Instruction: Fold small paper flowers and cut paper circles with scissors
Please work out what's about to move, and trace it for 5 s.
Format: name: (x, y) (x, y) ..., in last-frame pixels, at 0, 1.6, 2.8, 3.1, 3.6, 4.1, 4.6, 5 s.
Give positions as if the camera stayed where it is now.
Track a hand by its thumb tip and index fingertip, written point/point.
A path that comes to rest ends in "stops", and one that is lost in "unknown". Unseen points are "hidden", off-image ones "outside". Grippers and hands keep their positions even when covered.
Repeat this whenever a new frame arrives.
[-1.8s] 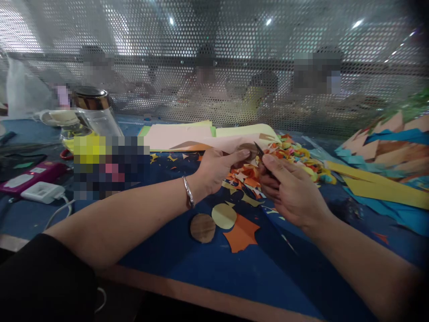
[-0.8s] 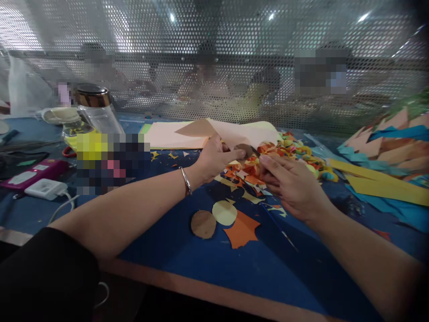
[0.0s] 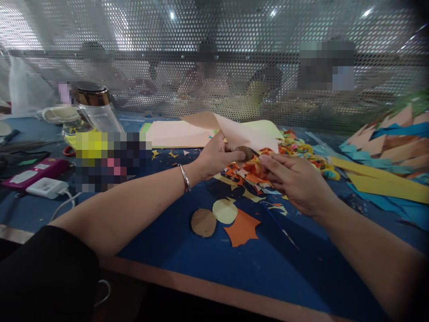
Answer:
large pale pink paper sheet: (240, 132) (251, 138) (256, 138) (250, 137) (249, 136) stops
left hand: (252, 155)/(242, 135) (251, 161)/(238, 140) (252, 150)/(244, 153) (261, 159)/(254, 162) (261, 159)/(256, 160) (256, 156)/(253, 151) (257, 155)/(252, 153) (258, 155)/(249, 158)
right hand: (256, 156)/(266, 173) (255, 162)/(267, 173) (263, 152)/(268, 171) stops

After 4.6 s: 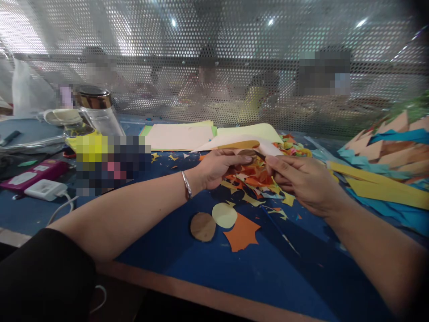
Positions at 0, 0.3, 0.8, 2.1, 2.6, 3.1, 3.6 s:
large pale pink paper sheet: (247, 140) (246, 140) (244, 141) (239, 142) stops
small brown cardboard circle template: (247, 155) (248, 155) (248, 158) (255, 161) stops
left hand: (256, 159)/(251, 157) (258, 159)/(249, 162) (255, 163)/(252, 164) (266, 167)/(264, 169) (266, 166)/(264, 167) (266, 165)/(264, 166) (265, 164)/(259, 168)

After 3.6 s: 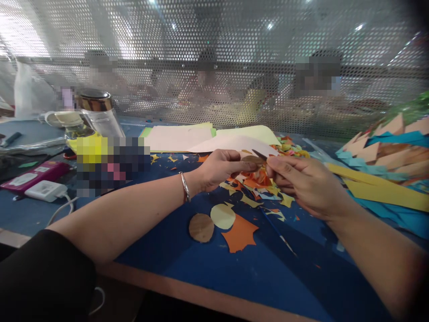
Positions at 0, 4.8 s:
left hand: (263, 166)/(256, 170) (253, 162)/(256, 163)
right hand: (268, 159)/(273, 178) (265, 163)/(281, 182)

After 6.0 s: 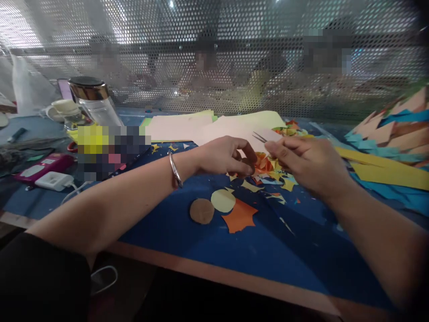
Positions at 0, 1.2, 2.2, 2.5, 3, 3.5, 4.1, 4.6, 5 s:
dark scissors: hidden (251, 178) (251, 179) (251, 179) (250, 180) (249, 181) (251, 204) stops
pale yellow paper circle: (223, 200) (223, 200) (224, 193) (223, 172) (223, 171) (220, 168) (212, 148) (229, 166) (234, 169)
left hand: (252, 175)/(253, 165) (225, 194)/(224, 187) (229, 204)/(229, 179) (221, 184)/(223, 171) (216, 178)/(211, 174) (224, 177)/(219, 159) (216, 150)/(211, 149) (234, 168)/(226, 162) (242, 166)/(243, 174)

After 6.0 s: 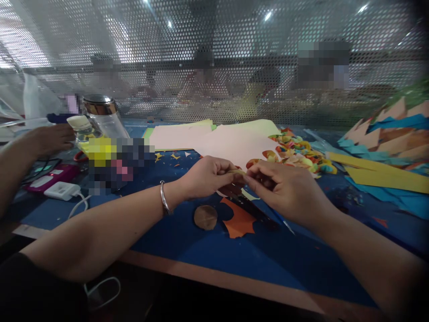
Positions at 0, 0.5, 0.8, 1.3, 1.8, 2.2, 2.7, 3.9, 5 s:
left hand: (245, 177)/(242, 185) (243, 171)/(241, 176) (245, 179)/(240, 182) (248, 179)/(235, 182) (253, 178)/(233, 181) (244, 181)/(229, 181) (235, 177)/(233, 175) (246, 163)/(249, 167) (253, 173)/(246, 173)
right hand: (246, 180)/(251, 186) (243, 176)/(248, 184) (241, 176)/(250, 185) (244, 175)/(251, 185) (247, 174)/(256, 183) (246, 177)/(257, 187) (248, 176)/(250, 182) (244, 173)/(252, 173) (241, 172)/(250, 172)

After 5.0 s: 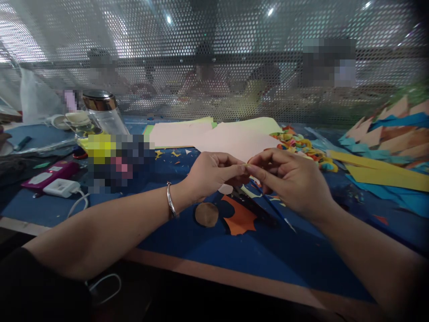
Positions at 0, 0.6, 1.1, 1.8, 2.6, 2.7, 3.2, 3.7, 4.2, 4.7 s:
pale yellow paper circle: (246, 167) (245, 169) (238, 165) (235, 162) (235, 167) (236, 168) (230, 152) (237, 166) (242, 175) (244, 177)
thin blue brush: (274, 207) (274, 207) (268, 195) (255, 180) (256, 181) (255, 180) (252, 179) (278, 209) stops
left hand: (255, 170)/(248, 171) (249, 169)/(242, 174) (241, 163)/(235, 167) (239, 162)/(233, 165) (240, 172)/(233, 174) (242, 173)/(234, 174) (232, 155)/(228, 159) (248, 170)/(238, 172) (256, 187)/(243, 186) (243, 172)/(239, 186)
right hand: (242, 169)/(251, 170) (249, 168)/(252, 174) (261, 188)/(264, 192) (257, 184)/(263, 186) (255, 188)/(259, 188) (254, 188)/(256, 188) (254, 184)/(255, 183) (248, 173)/(253, 177) (248, 173)/(253, 183) (248, 172)/(257, 184)

